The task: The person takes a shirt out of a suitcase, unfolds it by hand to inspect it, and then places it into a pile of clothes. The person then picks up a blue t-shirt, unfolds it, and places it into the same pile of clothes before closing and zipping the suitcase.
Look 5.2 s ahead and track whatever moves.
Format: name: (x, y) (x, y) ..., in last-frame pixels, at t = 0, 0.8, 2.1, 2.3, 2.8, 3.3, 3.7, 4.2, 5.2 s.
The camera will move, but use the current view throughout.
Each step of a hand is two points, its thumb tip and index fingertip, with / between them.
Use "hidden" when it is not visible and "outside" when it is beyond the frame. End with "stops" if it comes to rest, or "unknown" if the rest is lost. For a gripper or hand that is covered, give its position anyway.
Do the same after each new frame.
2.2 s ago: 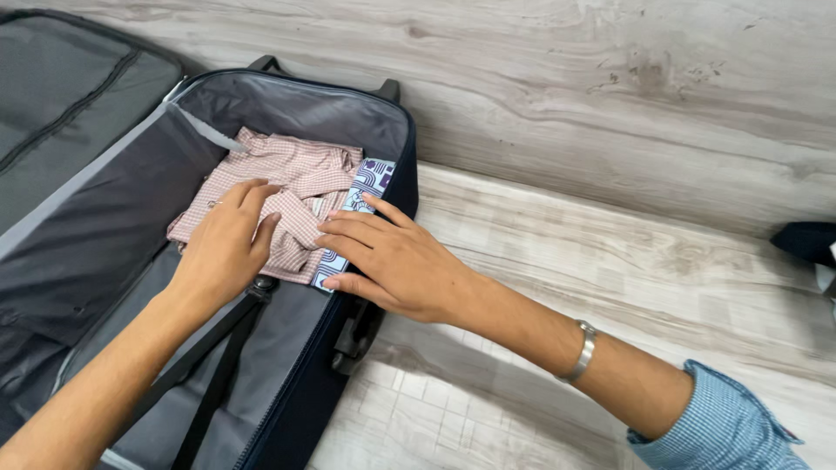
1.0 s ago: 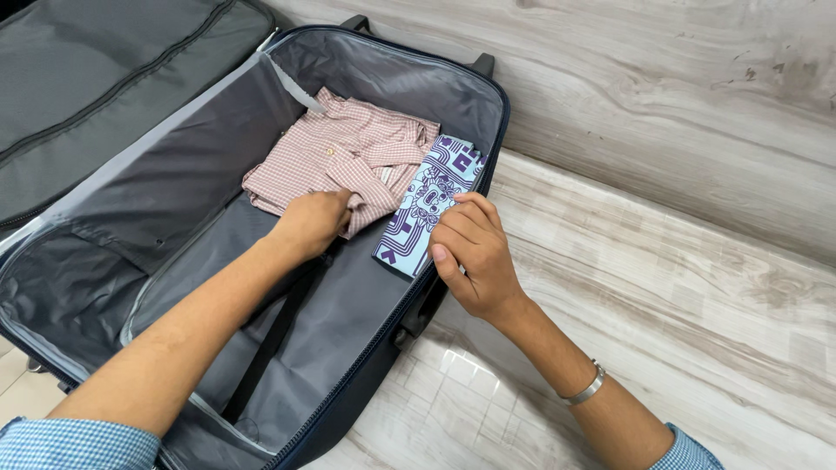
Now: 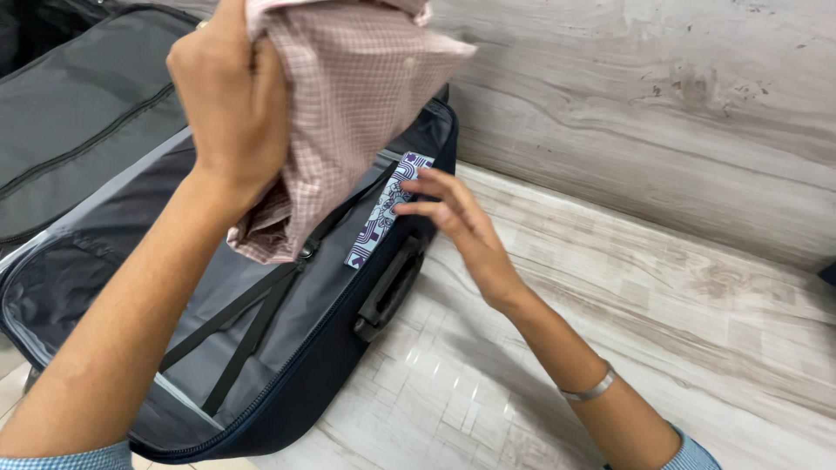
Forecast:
pink checked short-sleeved shirt: (340, 117) (646, 351) (605, 311) (617, 322) (618, 299) (603, 326) (580, 337) (625, 371) (604, 414)
left hand: (261, 39)/(274, 11) (819, 402)/(732, 354) (665, 269)/(671, 239) (617, 286)/(626, 259) (611, 263)/(618, 238) (593, 293)/(591, 266) (548, 300)/(551, 272) (541, 304)/(541, 276) (572, 283)/(541, 285)
right hand: (436, 206)/(416, 167) (787, 380)/(787, 346) (663, 340)/(702, 298) (674, 326)/(728, 298) (625, 286)/(674, 276) (623, 320)/(637, 315) (819, 360)/(807, 360) (773, 375)/(800, 349) (706, 389)/(722, 349)

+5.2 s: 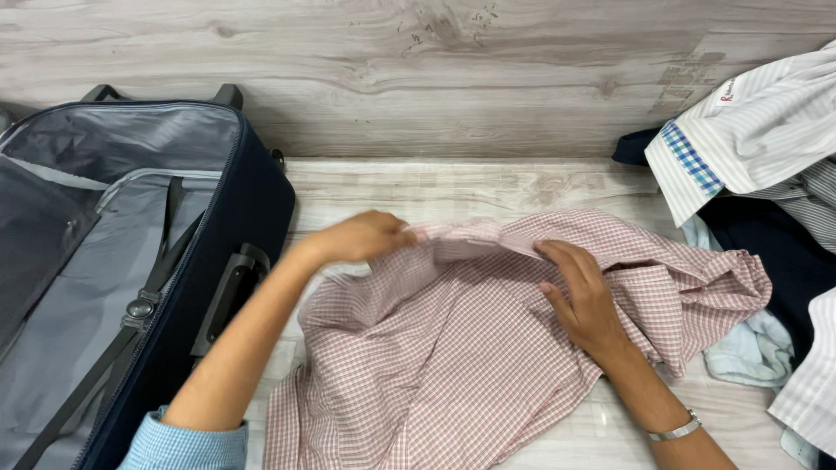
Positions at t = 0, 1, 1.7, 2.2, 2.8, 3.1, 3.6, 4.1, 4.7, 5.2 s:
pink checked short-sleeved shirt: (477, 339) (485, 307) (446, 281) (454, 301) (473, 330) (459, 322) (466, 305) (471, 303) (456, 255) (458, 224)
left hand: (418, 237)/(399, 249) (540, 255)/(573, 225) (424, 188)/(419, 161) (355, 228)/(334, 205) (443, 314)/(439, 279) (400, 278)/(391, 240) (391, 261)/(378, 228) (382, 398)/(414, 325) (393, 404)/(414, 295) (388, 274)/(367, 195)
right hand: (537, 283)/(540, 245) (508, 307)/(514, 273) (528, 292)/(531, 280) (646, 243)/(656, 237) (515, 281)/(522, 232) (508, 263)/(518, 244) (625, 156)/(637, 147) (579, 359)/(540, 255) (592, 378)/(543, 282) (552, 277)/(532, 192)

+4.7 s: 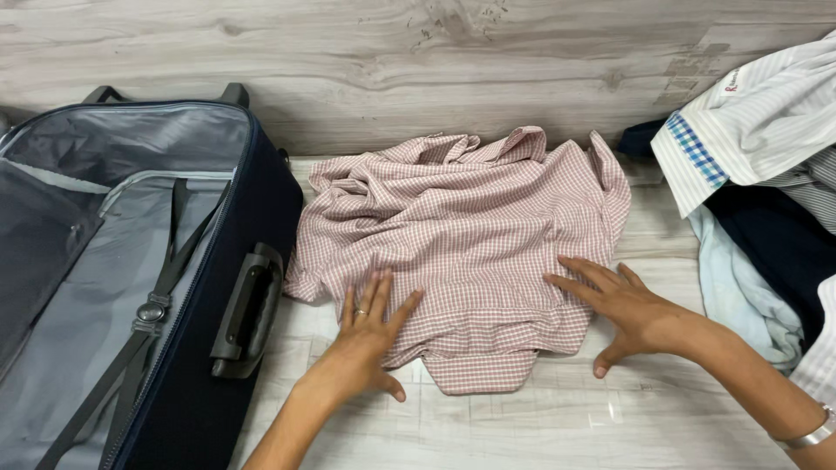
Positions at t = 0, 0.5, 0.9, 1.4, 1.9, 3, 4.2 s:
pink checked short-sleeved shirt: (464, 255) (465, 224) (456, 214) (496, 366) (496, 253) (495, 285) (487, 317)
left hand: (405, 403)/(423, 295) (395, 275)/(374, 197) (393, 254)/(385, 214) (426, 437)/(415, 426) (354, 164)/(364, 174) (470, 271)/(456, 224) (424, 227)/(422, 205)
right hand: (601, 373)/(549, 279) (558, 274)/(537, 191) (545, 242)/(524, 206) (602, 410)/(596, 397) (647, 141)/(627, 155) (493, 229)/(526, 185) (520, 194)/(524, 174)

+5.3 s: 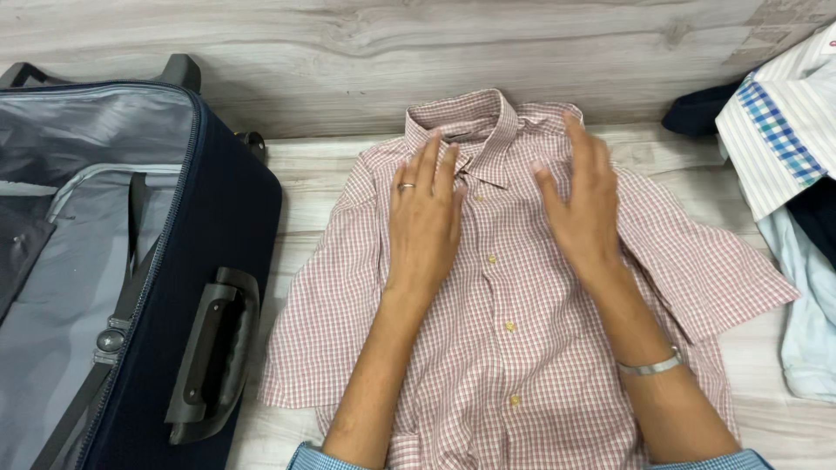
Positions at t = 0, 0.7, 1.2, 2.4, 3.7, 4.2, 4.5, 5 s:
pink checked short-sleeved shirt: (503, 294) (512, 337) (502, 345) (510, 355) (504, 340) (506, 342) stops
left hand: (461, 191)/(446, 149) (479, 287)/(460, 243) (450, 255)/(454, 218) (484, 272)/(482, 261) (430, 259)/(448, 232) (481, 283)/(483, 270) (483, 277)/(481, 267) (493, 280)/(488, 273)
right hand: (532, 166)/(568, 118) (516, 276)/(527, 226) (478, 290)/(464, 270) (501, 282)/(504, 272) (514, 265)/(515, 251) (485, 290)/(499, 270) (494, 281)/(500, 271) (502, 268)/(505, 272)

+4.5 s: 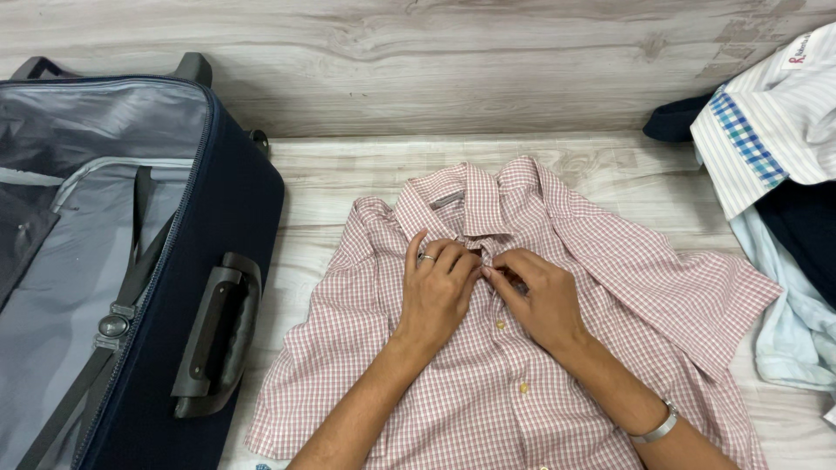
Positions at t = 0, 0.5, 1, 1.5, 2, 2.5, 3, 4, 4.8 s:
pink checked short-sleeved shirt: (500, 330) (504, 331) (502, 328) (495, 299) (501, 290) (503, 312) (507, 313) (503, 311) (493, 296)
left hand: (478, 271)/(476, 261) (487, 273)/(482, 266) (440, 271)/(442, 258) (449, 255)/(420, 226) (437, 214)/(416, 186) (436, 249)/(437, 222) (478, 268)/(472, 238) (481, 266)/(471, 254) (457, 249)/(408, 220)
right hand: (488, 274)/(494, 264) (496, 261)/(499, 266) (542, 238)/(559, 236) (519, 231)/(546, 193) (524, 200)/(534, 169) (512, 242)/(521, 220) (490, 259)/(494, 252) (513, 237)/(513, 240) (531, 234)/(554, 224)

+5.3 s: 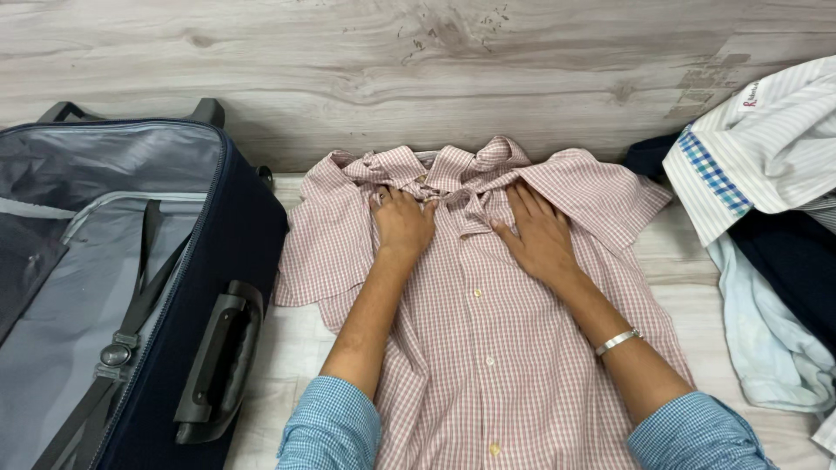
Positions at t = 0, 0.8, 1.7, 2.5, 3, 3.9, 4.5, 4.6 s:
pink checked short-sleeved shirt: (479, 307) (487, 323) (480, 329) (483, 333) (487, 336) (481, 316) (476, 324) (474, 329)
left hand: (434, 202)/(398, 195) (425, 248)/(405, 227) (465, 327)/(468, 314) (464, 317)/(469, 310) (428, 313)/(417, 321) (424, 237)/(394, 223) (406, 278)/(388, 255) (403, 288)/(387, 261)
right hand: (495, 221)/(516, 186) (504, 247)/(509, 221) (472, 328)/(487, 321) (486, 297)/(491, 299) (544, 267)/(553, 268) (491, 245)/(509, 210) (498, 281)/(510, 241) (501, 291)/(513, 253)

